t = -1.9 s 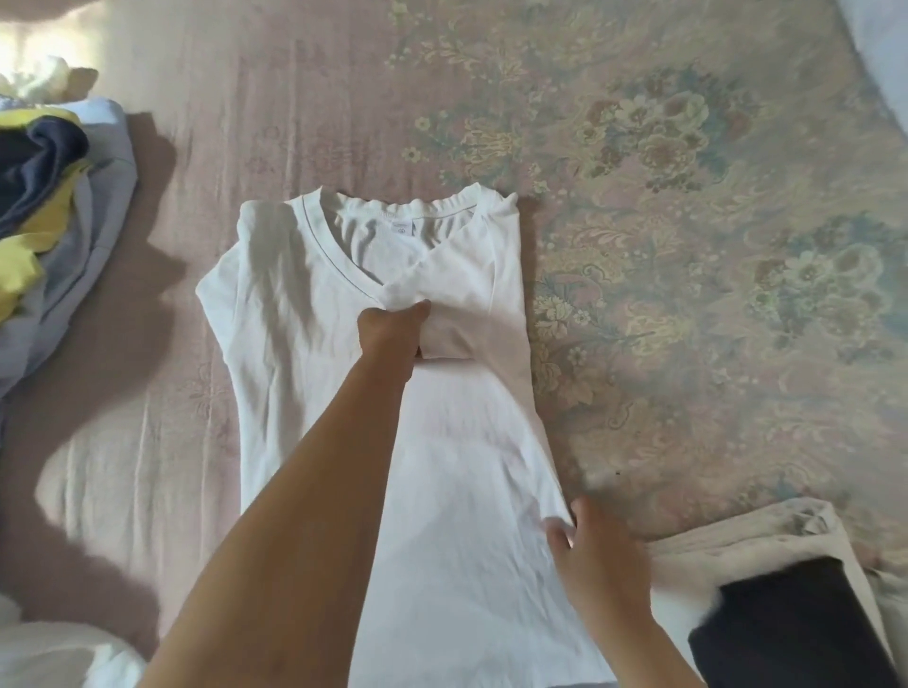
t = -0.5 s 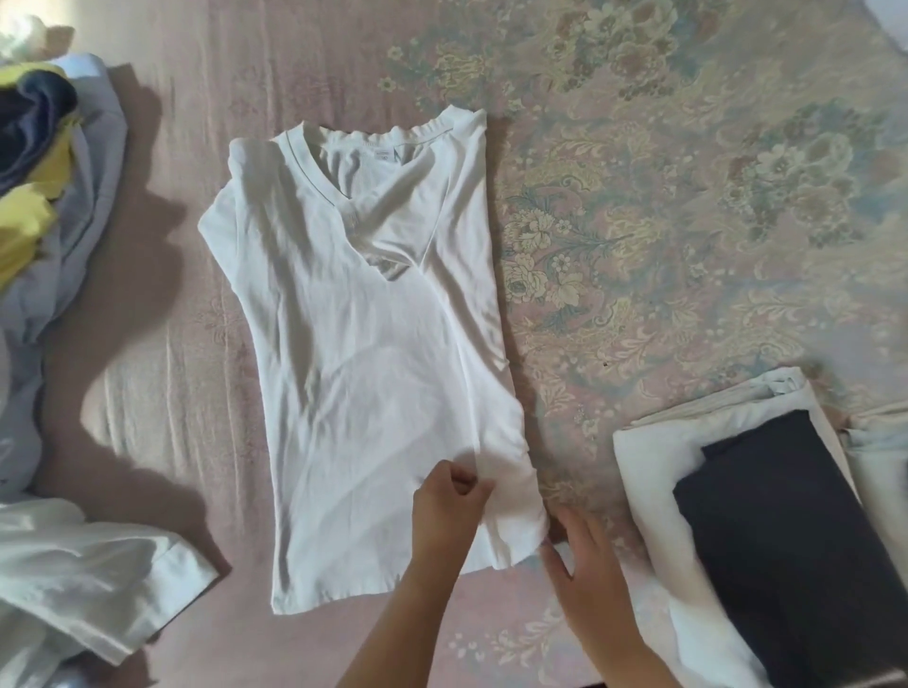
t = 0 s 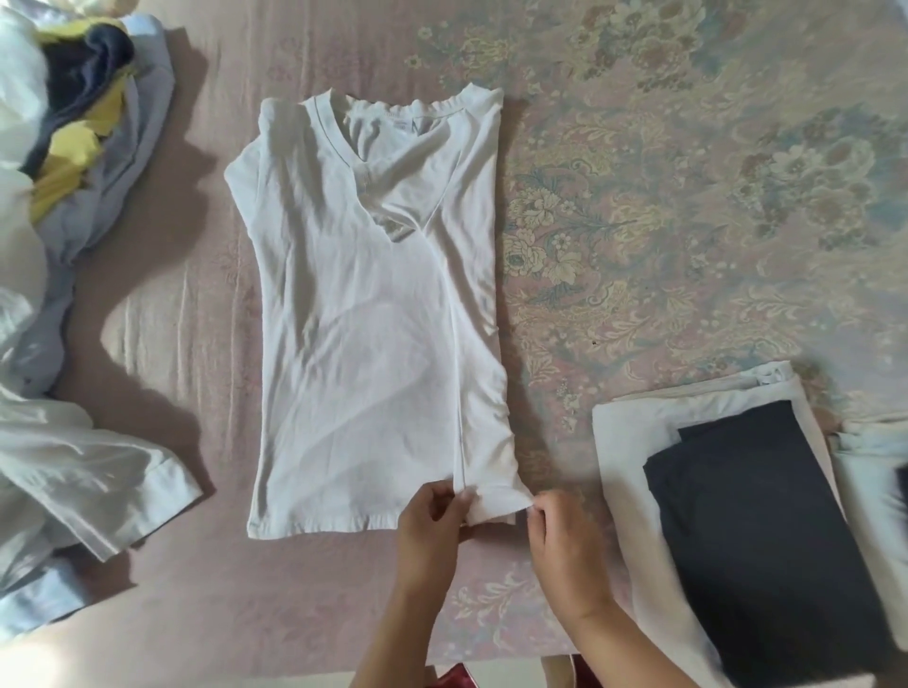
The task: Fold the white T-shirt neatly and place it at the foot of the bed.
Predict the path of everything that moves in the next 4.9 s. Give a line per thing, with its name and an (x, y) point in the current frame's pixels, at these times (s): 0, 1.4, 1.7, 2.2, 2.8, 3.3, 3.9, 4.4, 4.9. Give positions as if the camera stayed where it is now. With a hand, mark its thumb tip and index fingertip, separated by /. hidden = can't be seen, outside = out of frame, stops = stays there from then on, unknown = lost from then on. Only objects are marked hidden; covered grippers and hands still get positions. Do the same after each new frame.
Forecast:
white V-neck T-shirt: (376, 319) (381, 322) (371, 308) (385, 287) (386, 276) (417, 296) (402, 274) (397, 288) (387, 309)
left hand: (466, 491)/(466, 495) (344, 400)/(339, 361) (260, 211)/(242, 208) (345, 202)/(335, 153) (356, 241)/(319, 179) (361, 273)/(367, 223) (330, 248)/(343, 210) (314, 333)/(299, 302) (300, 509)/(271, 506)
right hand: (531, 523)/(537, 527) (401, 431)/(426, 401) (336, 239)/(339, 186) (410, 145)/(403, 150) (347, 130)/(347, 110) (411, 143)/(408, 136) (268, 105)/(273, 101) (361, 138)/(367, 132) (410, 494)/(434, 449)

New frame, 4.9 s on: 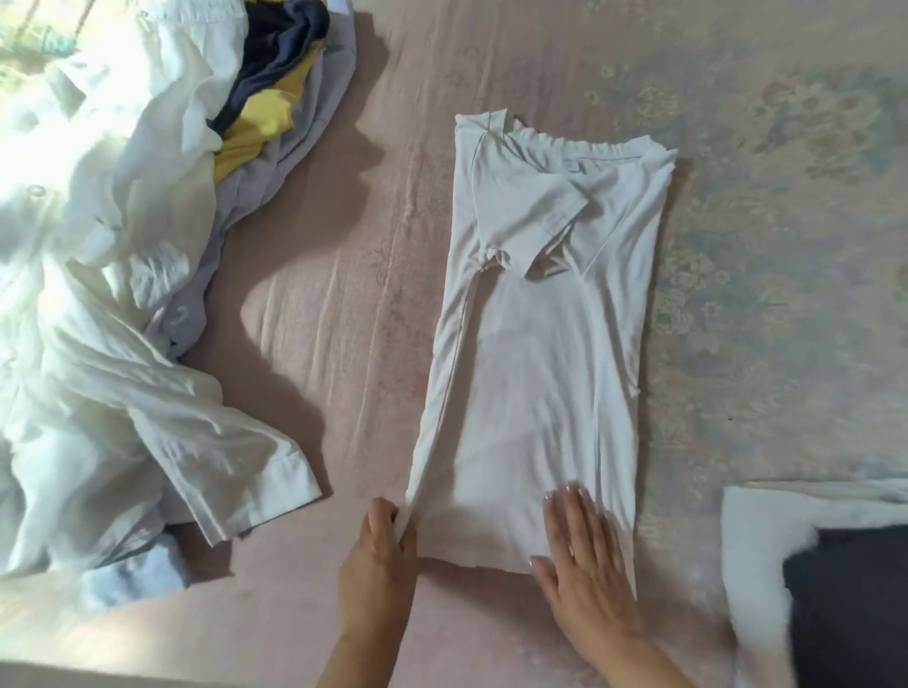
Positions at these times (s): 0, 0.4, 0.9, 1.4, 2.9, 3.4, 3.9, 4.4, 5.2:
white V-neck T-shirt: (536, 348) (541, 355) (542, 363) (530, 488) (532, 370) (532, 376) (541, 461) (537, 410) (531, 391)
left hand: (414, 535)/(395, 529) (424, 585)/(405, 561) (415, 546)/(425, 541) outside (426, 312)/(420, 320) (390, 468)/(392, 487) (404, 575)/(409, 611) (414, 384)/(428, 402) (444, 362)/(424, 342)
right hand: (539, 546)/(556, 499) (594, 581)/(597, 515) (623, 565)/(577, 516) outside (637, 339)/(660, 330) (668, 460)/(667, 500) (699, 548)/(694, 566) (636, 396)/(642, 419) (630, 349)/(644, 336)

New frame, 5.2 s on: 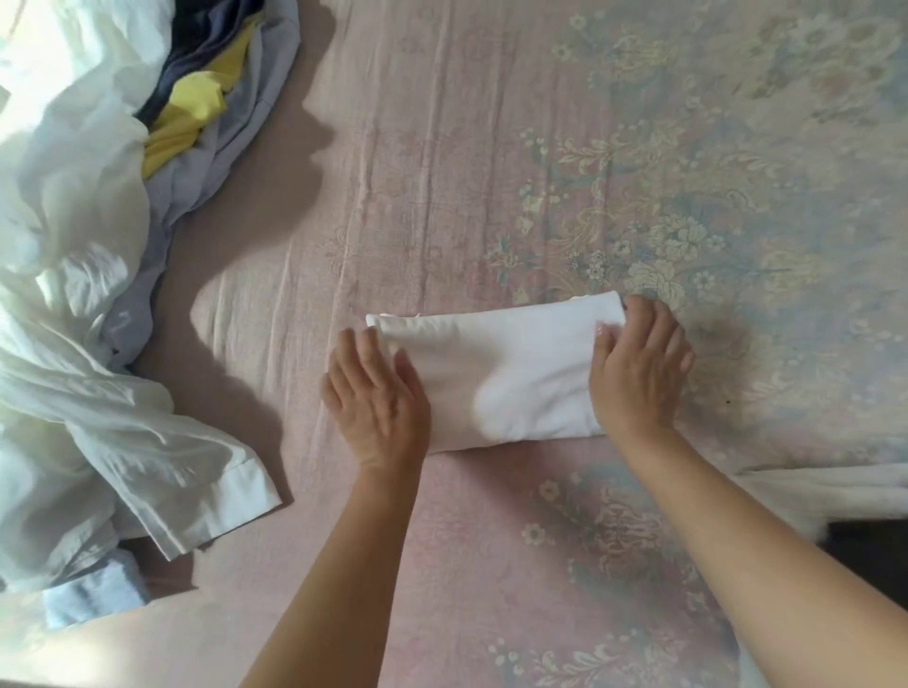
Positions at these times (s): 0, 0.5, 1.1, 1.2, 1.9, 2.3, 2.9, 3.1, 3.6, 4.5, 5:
white V-neck T-shirt: (499, 374) (499, 374) (531, 362) (571, 344) (565, 365) (565, 365) (576, 350) (634, 391) outside outside outside
left hand: (399, 348)/(377, 328) (472, 397)/(450, 338) (480, 343)/(439, 300) (597, 325)/(549, 281) (585, 449)/(570, 367) (575, 483)/(579, 365) (557, 410)/(574, 355) (615, 402)/(626, 354) outside outside outside
right hand: (607, 323)/(625, 308) (514, 405)/(527, 342) (564, 407)/(549, 372) (650, 353)/(612, 355) (627, 366)/(648, 332) (582, 393)/(595, 330) (608, 416)/(608, 341) (626, 455)/(687, 337) outside outside outside

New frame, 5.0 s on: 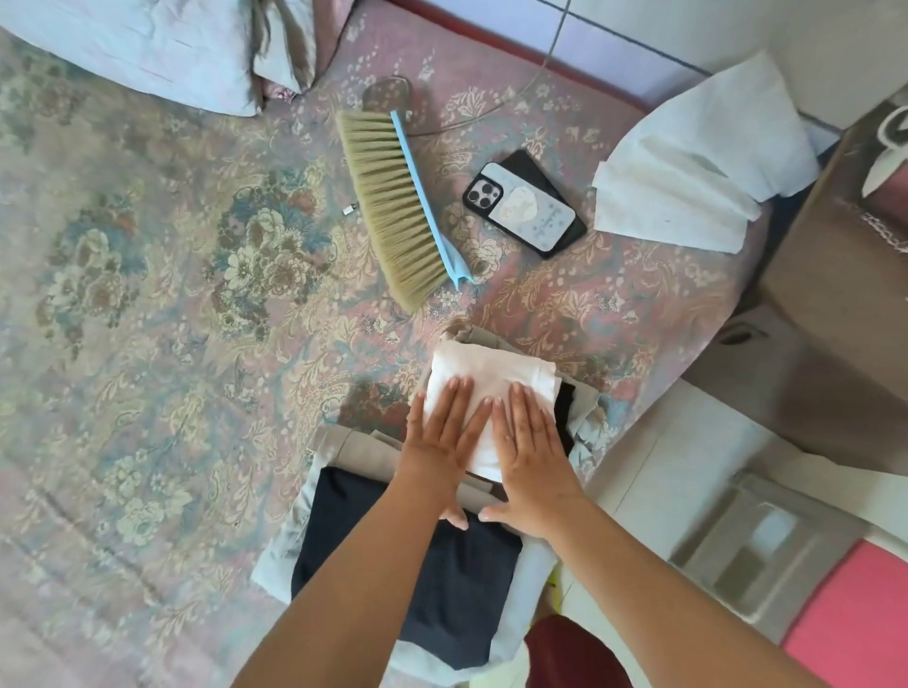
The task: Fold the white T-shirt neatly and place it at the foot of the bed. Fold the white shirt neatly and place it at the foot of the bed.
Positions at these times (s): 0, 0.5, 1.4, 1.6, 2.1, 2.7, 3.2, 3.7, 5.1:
left hand: (475, 509)/(481, 392) (410, 510)/(395, 430) outside outside outside outside outside outside unknown
right hand: (471, 502)/(503, 396) (448, 518)/(445, 433) outside outside outside outside/(23, 638) (1, 501)/(23, 491) (26, 438)/(24, 398) unknown

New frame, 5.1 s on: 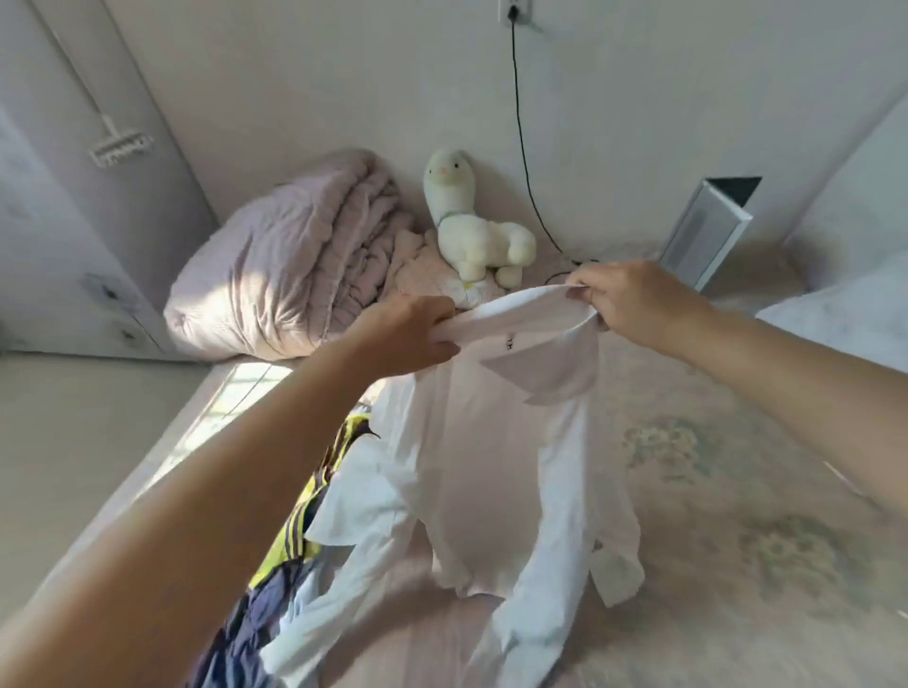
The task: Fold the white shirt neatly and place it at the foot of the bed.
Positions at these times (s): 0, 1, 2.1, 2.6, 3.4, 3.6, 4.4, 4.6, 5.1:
white button-up shirt: (482, 475) (426, 228) hidden (547, 582) (526, 589) (528, 588) (526, 577) stops

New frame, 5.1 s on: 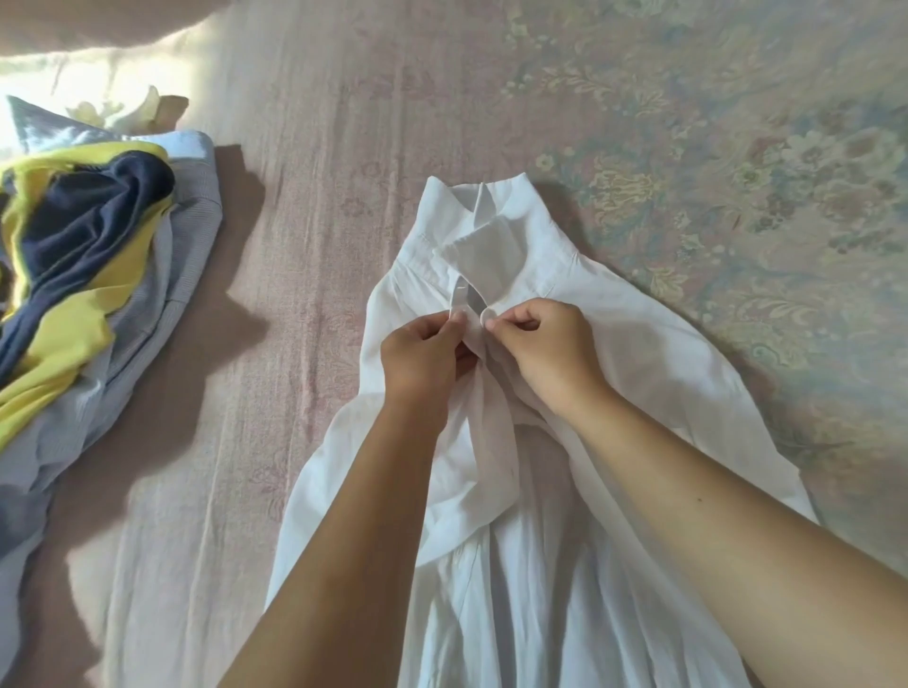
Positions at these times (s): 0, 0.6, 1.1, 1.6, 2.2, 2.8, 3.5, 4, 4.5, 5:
white button-up shirt: (532, 482) (532, 482) (528, 487) (527, 484) (527, 494) (531, 494) (525, 514) (529, 525) (535, 548) (535, 546)
left hand: (463, 318)/(476, 327) (483, 294)/(483, 297) (478, 321)/(489, 326) (485, 329)/(494, 326) (492, 320)/(496, 328) (495, 309)/(499, 318) (532, 495)/(439, 364) (500, 397)/(467, 402) (489, 422)/(509, 443) (496, 418)/(509, 433)
right hand: (487, 314)/(492, 332) (496, 308)/(492, 325) (494, 313)/(491, 322) (489, 298)/(486, 330) (501, 314)/(489, 330) (510, 293)/(509, 292) (557, 379)/(550, 357) (531, 406)/(538, 398) (509, 413)/(517, 442) (513, 406)/(514, 428)

